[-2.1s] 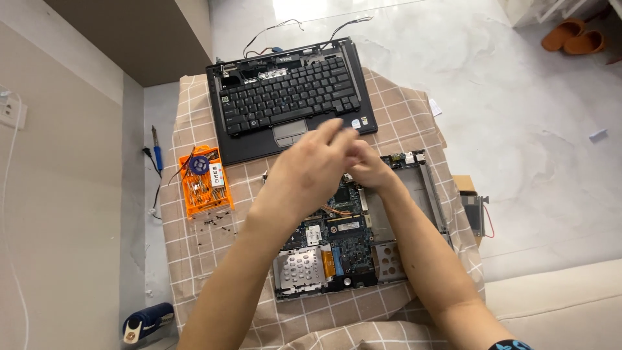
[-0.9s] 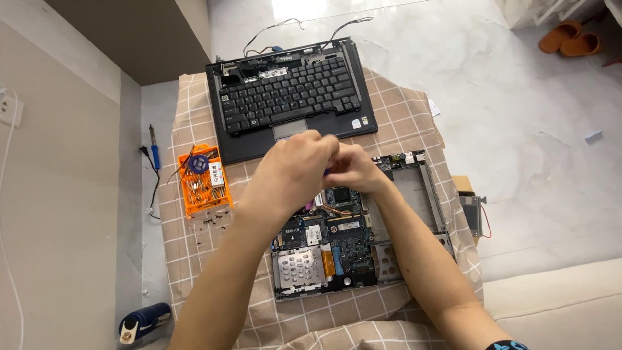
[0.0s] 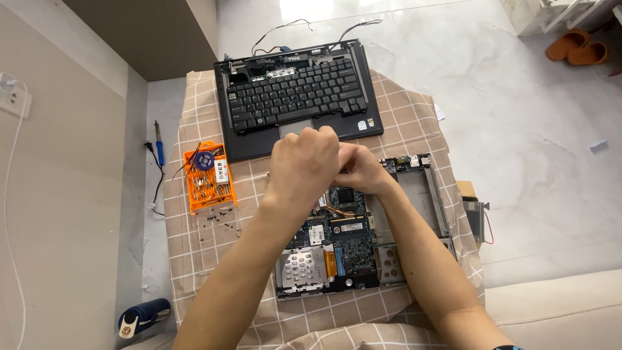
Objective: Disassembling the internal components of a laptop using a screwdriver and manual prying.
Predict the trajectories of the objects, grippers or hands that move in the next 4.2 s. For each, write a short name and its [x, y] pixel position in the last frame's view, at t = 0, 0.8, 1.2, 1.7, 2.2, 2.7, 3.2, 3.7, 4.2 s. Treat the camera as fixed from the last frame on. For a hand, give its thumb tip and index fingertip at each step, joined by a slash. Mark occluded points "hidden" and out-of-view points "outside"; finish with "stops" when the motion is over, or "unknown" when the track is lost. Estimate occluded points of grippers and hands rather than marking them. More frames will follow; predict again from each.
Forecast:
blue-handled screwdriver: hidden [243, 213] [262, 213] [265, 215] [269, 216] [268, 219] [267, 219] [263, 221] [244, 190]
copper heat pipe and heatsink: [324, 200] [304, 191] [297, 196] [299, 196] [318, 177] [304, 92] [312, 92] stops
laptop base with motherboard: [363, 226] [363, 226] [363, 226] [363, 226] [363, 226] [363, 226] [363, 226] [363, 220] [352, 204]
left hand: [335, 144]/[322, 152] [216, 233]/[225, 232] [242, 234]/[246, 233] [244, 233]/[247, 231] [243, 235]/[247, 231] [245, 237]/[247, 233] [237, 234]/[245, 229] [263, 233]/[257, 225] [238, 205]/[240, 200]
right hand: [322, 185]/[330, 177] [306, 205]/[322, 188] [302, 205]/[318, 187] [300, 204]/[308, 184] [315, 189]/[318, 171] [303, 98]/[307, 81] [308, 202]/[304, 179] [428, 183]/[428, 163] [447, 156]/[430, 139]

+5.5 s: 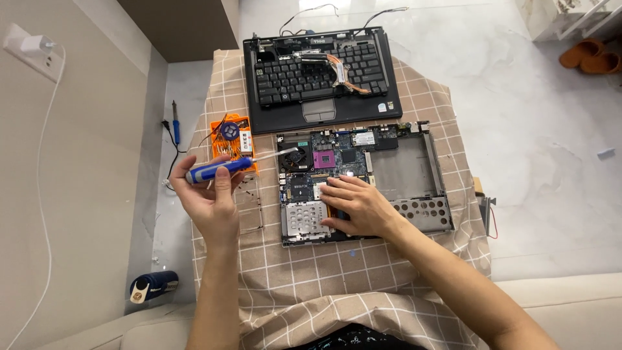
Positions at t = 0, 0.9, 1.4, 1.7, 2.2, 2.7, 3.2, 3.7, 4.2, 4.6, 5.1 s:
blue-handled screwdriver: [233, 166] [283, 183] [298, 185] [307, 183] [309, 178] [310, 179] [311, 179] [312, 181] [314, 182] [317, 184] [334, 183]
left hand: [221, 167]/[191, 159] [290, 187]/[278, 162] [303, 190]/[295, 169] [313, 189]/[306, 169] [314, 183]/[305, 165] [317, 184]/[308, 166] [316, 185]/[309, 167] [316, 187]/[311, 170] [318, 188]/[313, 171] [321, 190]/[325, 174] [342, 183]/[346, 168]
right hand: [318, 224]/[317, 198] [323, 222]/[327, 206] [321, 225]/[328, 200] [323, 219]/[332, 193] [325, 211]/[341, 200] [325, 211]/[341, 200] [326, 214]/[342, 201] [325, 214]/[342, 201] [325, 213]/[342, 200] [326, 214]/[341, 201] [323, 193]/[331, 198]

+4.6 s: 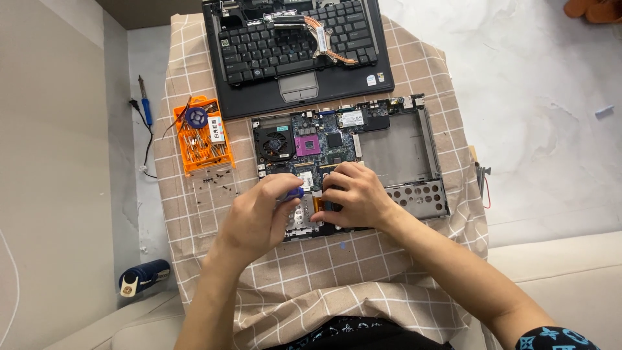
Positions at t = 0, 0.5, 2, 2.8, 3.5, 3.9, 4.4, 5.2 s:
blue-handled screwdriver: [293, 193] [314, 186] hidden [312, 187] [320, 180] [314, 183] [316, 195] [314, 185]
left hand: [298, 200]/[301, 181] [322, 192]/[326, 175] [310, 198]/[328, 198] [329, 193]/[333, 174] [349, 190]/[324, 163] [332, 189]/[313, 176] [310, 195]/[323, 194] [317, 195]/[318, 183]
right hand: [309, 215]/[325, 200] [304, 191]/[314, 196] [316, 182]/[322, 187] [312, 193]/[309, 185] [306, 192]/[304, 176] [306, 214]/[306, 176] [313, 188]/[318, 194] [303, 207]/[303, 191]

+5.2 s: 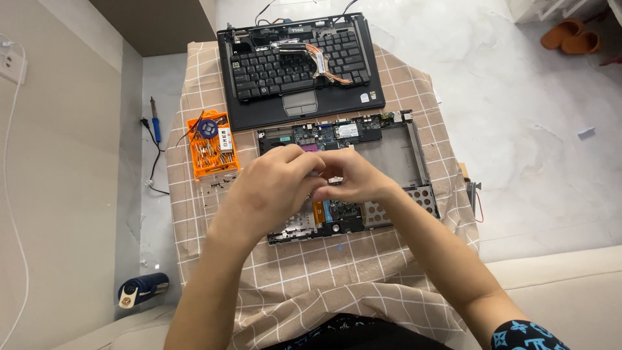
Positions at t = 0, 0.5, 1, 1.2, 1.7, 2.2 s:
blue-handled screwdriver: [315, 174] [314, 175] [313, 176] [312, 177] [300, 171] [247, 155]
left hand: [317, 180]/[318, 169] [316, 181]/[329, 176] [322, 164]/[305, 171] [321, 189]/[330, 161] [311, 174]/[299, 161] [243, 156]/[221, 142]
right hand: [305, 195]/[305, 181] [309, 178]/[313, 188] [303, 184]/[315, 173] [309, 175]/[301, 169] [311, 202]/[309, 196] [309, 187]/[312, 185]

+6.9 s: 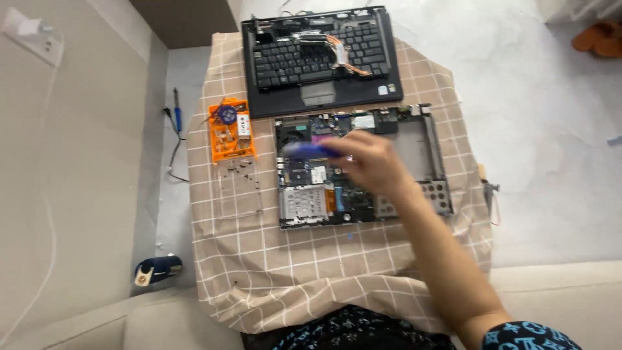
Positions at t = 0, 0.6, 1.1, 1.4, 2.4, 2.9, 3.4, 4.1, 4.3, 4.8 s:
blue-handled screwdriver: [319, 150] [259, 176] [240, 184] [245, 192] [267, 211] [269, 211] [278, 197] [285, 197] stops
left hand: outside/[207, 308] [258, 184]/[260, 169] [240, 190]/[232, 178] [248, 197]/[245, 186] [265, 217]/[266, 212] [265, 217]/[267, 212] [277, 202]/[273, 200] [273, 198]/[286, 191] [274, 192]/[282, 191] [304, 178]/[271, 195]
right hand: [329, 157]/[321, 144] [309, 269]/[300, 220] [304, 256]/[299, 217] [300, 251]/[295, 208] [290, 238]/[294, 206] [293, 235]/[292, 206] [294, 210]/[290, 206] [290, 208]/[291, 206] [292, 211]/[290, 205] [283, 195]/[289, 193]

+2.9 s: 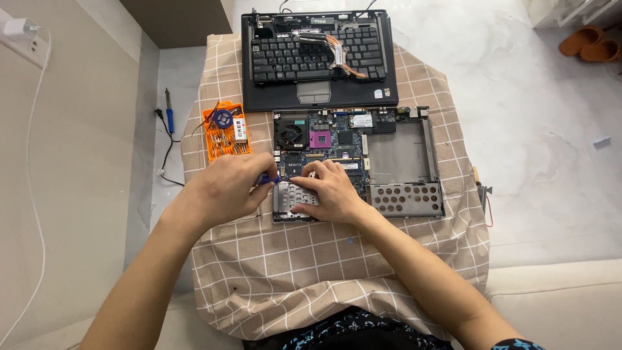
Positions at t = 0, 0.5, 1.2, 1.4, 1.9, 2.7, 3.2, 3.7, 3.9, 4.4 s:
blue-handled screwdriver: [270, 179] [280, 170] [287, 169] [289, 169] [287, 168] [283, 164] [282, 158] [281, 153] [280, 165] [282, 163]
left hand: [266, 185]/[267, 180] [279, 171]/[275, 169] [275, 163]/[288, 158] [275, 158]/[284, 158] [307, 145]/[273, 162] [272, 163]/[281, 155] [303, 169]/[304, 154] [295, 156]/[281, 139] [270, 162]/[279, 155] [273, 156]/[289, 150]
right hand: [293, 209]/[293, 181] [296, 186]/[292, 182] [291, 184]/[293, 182] [294, 187]/[292, 181] [285, 168]/[292, 166] [282, 155]/[265, 167] [274, 165]/[271, 161] [286, 164]/[284, 160] [287, 154]/[272, 164] [286, 157]/[275, 164]

